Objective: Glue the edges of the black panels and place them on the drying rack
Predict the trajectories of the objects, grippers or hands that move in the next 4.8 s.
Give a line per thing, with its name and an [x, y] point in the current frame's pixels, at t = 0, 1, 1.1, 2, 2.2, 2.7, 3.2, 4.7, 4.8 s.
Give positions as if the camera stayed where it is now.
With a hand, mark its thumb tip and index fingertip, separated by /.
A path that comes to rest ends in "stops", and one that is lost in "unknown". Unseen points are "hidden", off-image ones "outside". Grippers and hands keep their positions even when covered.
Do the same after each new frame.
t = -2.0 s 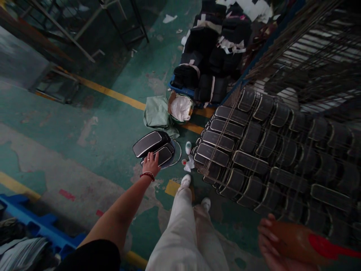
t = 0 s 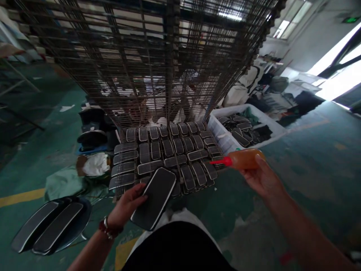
glue bottle with red nozzle: [245, 160] [256, 139] [250, 138] [244, 132] [239, 129] [233, 122] [227, 121] [220, 123] [220, 123]
black panel with white edging: [154, 198] [174, 191] [183, 189] [191, 182] [189, 183] [186, 182] [183, 181] [178, 180] [178, 180]
left hand: [150, 196]/[153, 190] [171, 185]/[169, 176] [179, 182]/[179, 172] [183, 177]/[187, 164] [181, 177]/[186, 164] [175, 178]/[181, 164] [174, 175]/[180, 166] [173, 173]/[183, 165] [173, 173]/[183, 165]
right hand: [254, 155]/[248, 150] [264, 134]/[257, 132] [258, 134]/[253, 132] [258, 125]/[243, 121] [250, 123]/[239, 123] [240, 116]/[232, 115] [232, 116]/[224, 116] [224, 120]/[219, 119] [225, 120]/[219, 119]

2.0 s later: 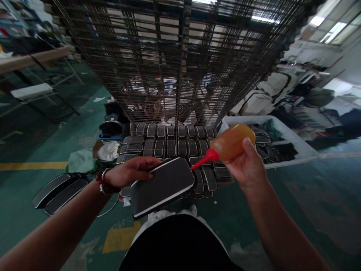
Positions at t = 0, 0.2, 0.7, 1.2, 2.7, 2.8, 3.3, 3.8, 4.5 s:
glue bottle with red nozzle: [231, 144] [226, 139] [218, 129] [212, 128] [205, 129] [205, 129] [206, 133] [206, 142] [206, 140]
black panel with white edging: [163, 186] [160, 186] [154, 184] [152, 183] [149, 180] [149, 180] [149, 181] [149, 179] [149, 177]
left hand: [155, 178]/[166, 166] [152, 178]/[164, 166] [143, 177]/[157, 164] [143, 174]/[156, 166] [145, 172]/[159, 166] [146, 172]/[160, 166] [143, 172]/[157, 163] [142, 171]/[154, 162] [142, 170]/[154, 161]
right hand: [245, 138]/[235, 132] [236, 133]/[229, 132] [224, 124]/[221, 122] [216, 123]/[213, 122] [208, 127]/[206, 124] [208, 126]/[206, 125] [207, 129]/[207, 128] [209, 138]/[207, 137] [209, 137]/[208, 136]

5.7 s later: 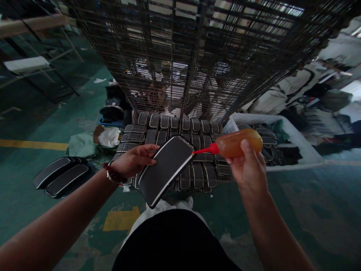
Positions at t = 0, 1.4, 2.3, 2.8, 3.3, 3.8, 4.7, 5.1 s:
glue bottle with red nozzle: [237, 144] [217, 163] [227, 161] [226, 160] [214, 170] [208, 162] [199, 162] [186, 168]
black panel with white edging: [166, 170] [164, 168] [162, 157] [163, 157] [163, 154] [159, 144] [180, 151] [165, 162]
left hand: [156, 164]/[162, 151] [160, 155]/[162, 146] [150, 153]/[154, 144] [151, 156]/[153, 147] [151, 155]/[150, 147] [154, 151]/[151, 150] [145, 146]/[153, 152] [160, 157]/[164, 152]
right hand: [244, 139]/[241, 137] [217, 167]/[223, 153] [227, 166]/[237, 147] [227, 165]/[235, 148] [215, 175]/[224, 158] [215, 160]/[209, 155] [203, 157]/[197, 152] [189, 163]/[187, 156]

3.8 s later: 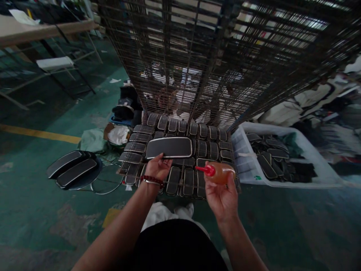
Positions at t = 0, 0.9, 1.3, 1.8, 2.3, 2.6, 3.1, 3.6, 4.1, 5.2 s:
glue bottle with red nozzle: [219, 173] [210, 172] [196, 177] [250, 157] [252, 163] [256, 164] [254, 168] [244, 178] [234, 184] [211, 181]
black panel with white edging: [169, 148] [190, 158] [175, 167] [174, 176] [175, 178] [178, 176] [181, 178] [181, 178] [178, 177] [175, 159]
left hand: [164, 155]/[161, 154] [155, 148]/[162, 155] [171, 162]/[175, 157] [161, 174]/[172, 166] [162, 174]/[173, 170] [165, 173]/[175, 165] [171, 174]/[180, 164] [173, 173]/[178, 164] [172, 169]/[177, 162] [169, 156]/[169, 150]
right hand: [228, 172]/[220, 165] [215, 168]/[208, 161] [200, 173]/[197, 164] [262, 156]/[254, 147] [260, 164]/[256, 152] [264, 163]/[261, 156] [260, 167]/[257, 161] [249, 177]/[248, 171] [237, 186]/[238, 176] [221, 177]/[216, 172]

